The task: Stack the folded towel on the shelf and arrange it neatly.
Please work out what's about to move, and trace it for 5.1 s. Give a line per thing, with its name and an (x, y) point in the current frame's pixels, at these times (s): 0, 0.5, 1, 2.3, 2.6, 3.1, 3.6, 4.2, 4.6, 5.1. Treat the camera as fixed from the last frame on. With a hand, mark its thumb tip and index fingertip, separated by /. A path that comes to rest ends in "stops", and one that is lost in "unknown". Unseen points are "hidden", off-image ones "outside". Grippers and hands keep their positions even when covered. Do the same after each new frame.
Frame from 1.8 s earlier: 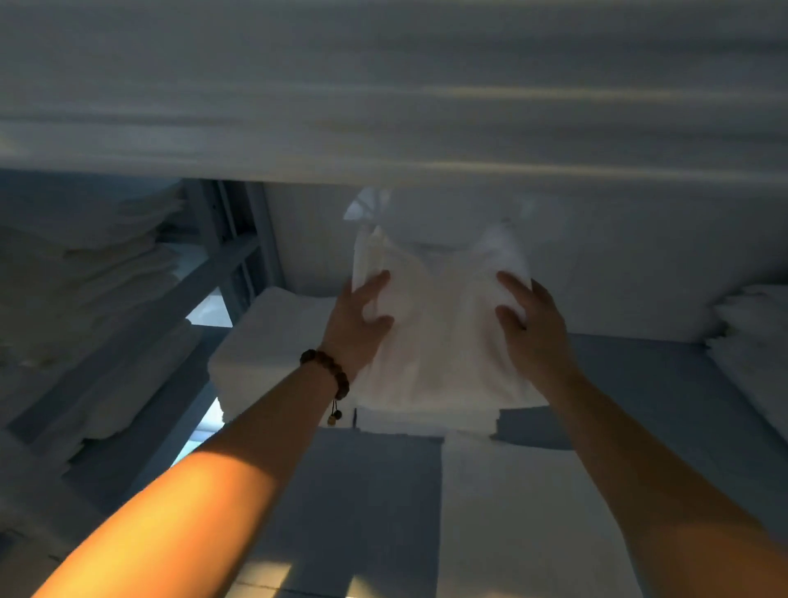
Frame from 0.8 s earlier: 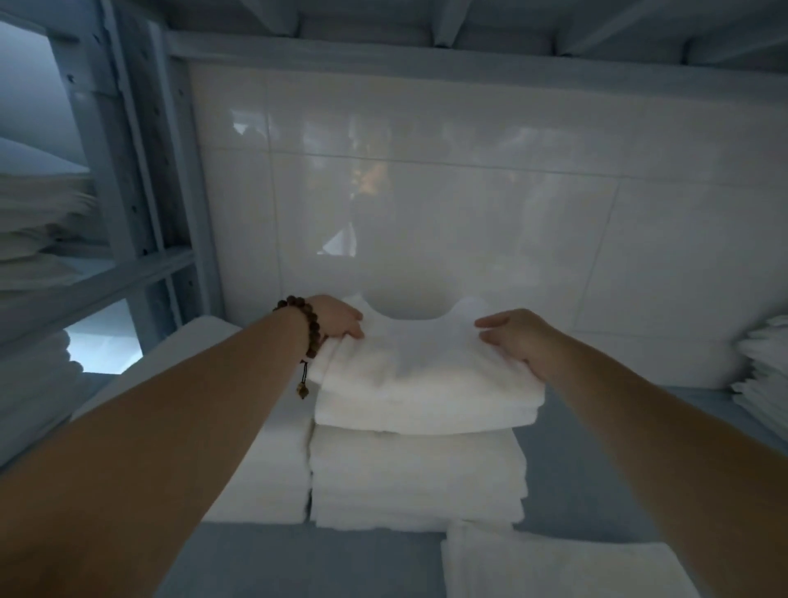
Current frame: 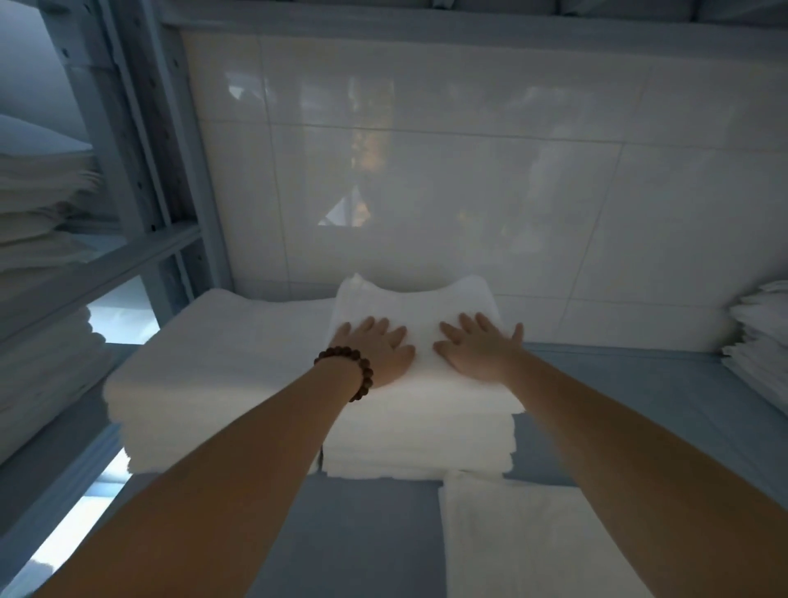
folded white towel: (532, 543) (532, 543) (532, 543) outside outside (153, 414) (231, 315) (231, 333) (210, 330) (210, 330)
left hand: (407, 343)/(402, 324) (433, 417)/(416, 377) (510, 597)/(469, 531) outside/(409, 562) outside/(229, 530) (64, 396)/(106, 326) (163, 296)/(184, 250) (183, 322)/(187, 291) (204, 366)/(193, 327) (173, 379)/(152, 322)
right hand: (437, 339)/(442, 319) (513, 412)/(506, 376) (667, 582)/(653, 520) outside/(534, 537) (428, 572)/(386, 495) (266, 396)/(252, 330) (297, 293)/(285, 258) (288, 315)/(294, 296) (214, 401)/(243, 317) (288, 378)/(263, 339)

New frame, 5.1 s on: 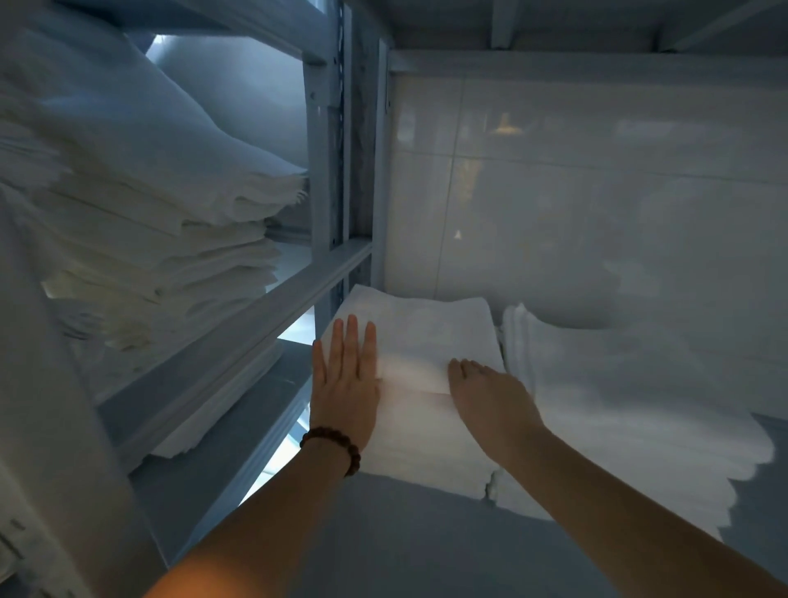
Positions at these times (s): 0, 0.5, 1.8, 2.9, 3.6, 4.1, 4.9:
left hand: (368, 380)/(365, 326) (360, 380)/(361, 333) (352, 365)/(320, 338) (405, 343)/(399, 346) (422, 353)/(410, 328) (482, 385)/(467, 342) (733, 515)/(668, 434)
right hand: (477, 398)/(454, 355) (488, 397)/(473, 382) (376, 419)/(379, 364) (433, 343)/(453, 354) (445, 337)/(452, 314) (620, 418)/(624, 384) outside

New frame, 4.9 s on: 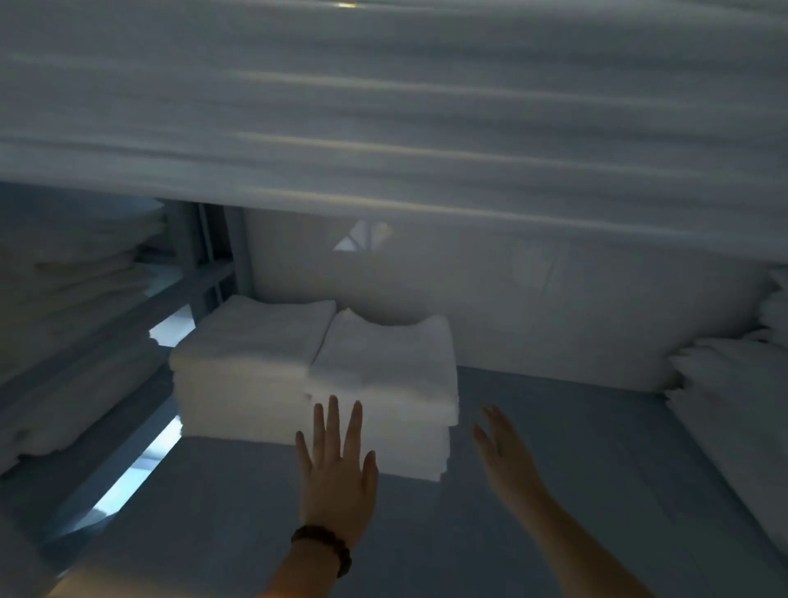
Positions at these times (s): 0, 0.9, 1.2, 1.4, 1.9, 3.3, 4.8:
left hand: (369, 445)/(353, 403) (431, 430)/(425, 392) (422, 410)/(404, 373) (427, 417)/(415, 376) (391, 414)/(398, 368) (381, 375)/(374, 358) (414, 412)/(406, 379)
right hand: (472, 425)/(483, 403) (456, 394)/(434, 404) (446, 381)/(427, 390) (452, 385)/(449, 383) (440, 399)/(424, 370) (385, 358)/(379, 351) (454, 385)/(430, 383)

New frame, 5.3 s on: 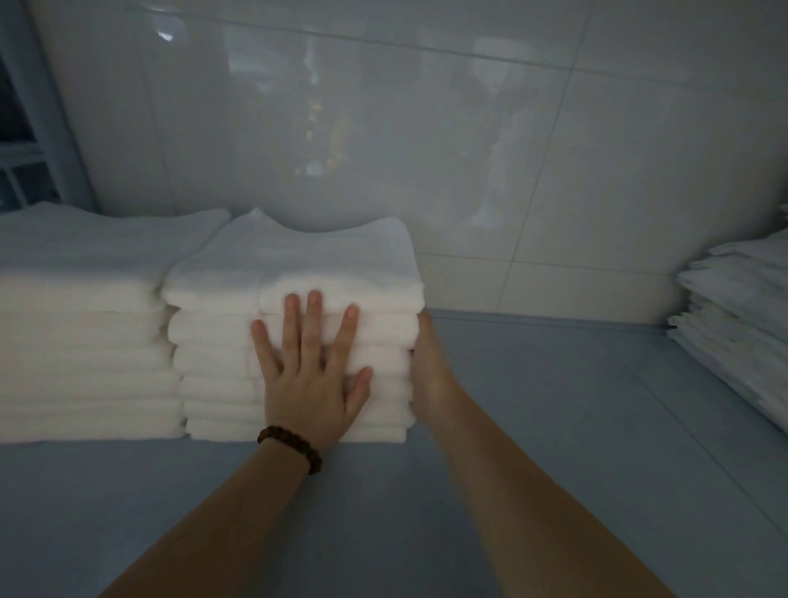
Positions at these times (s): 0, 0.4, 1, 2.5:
left hand: (367, 357)/(348, 303) (294, 340)/(262, 289) (245, 344)/(205, 287) outside
right hand: (421, 301)/(385, 305) (336, 327)/(355, 267) (289, 363)/(293, 302) (95, 398)/(56, 330)

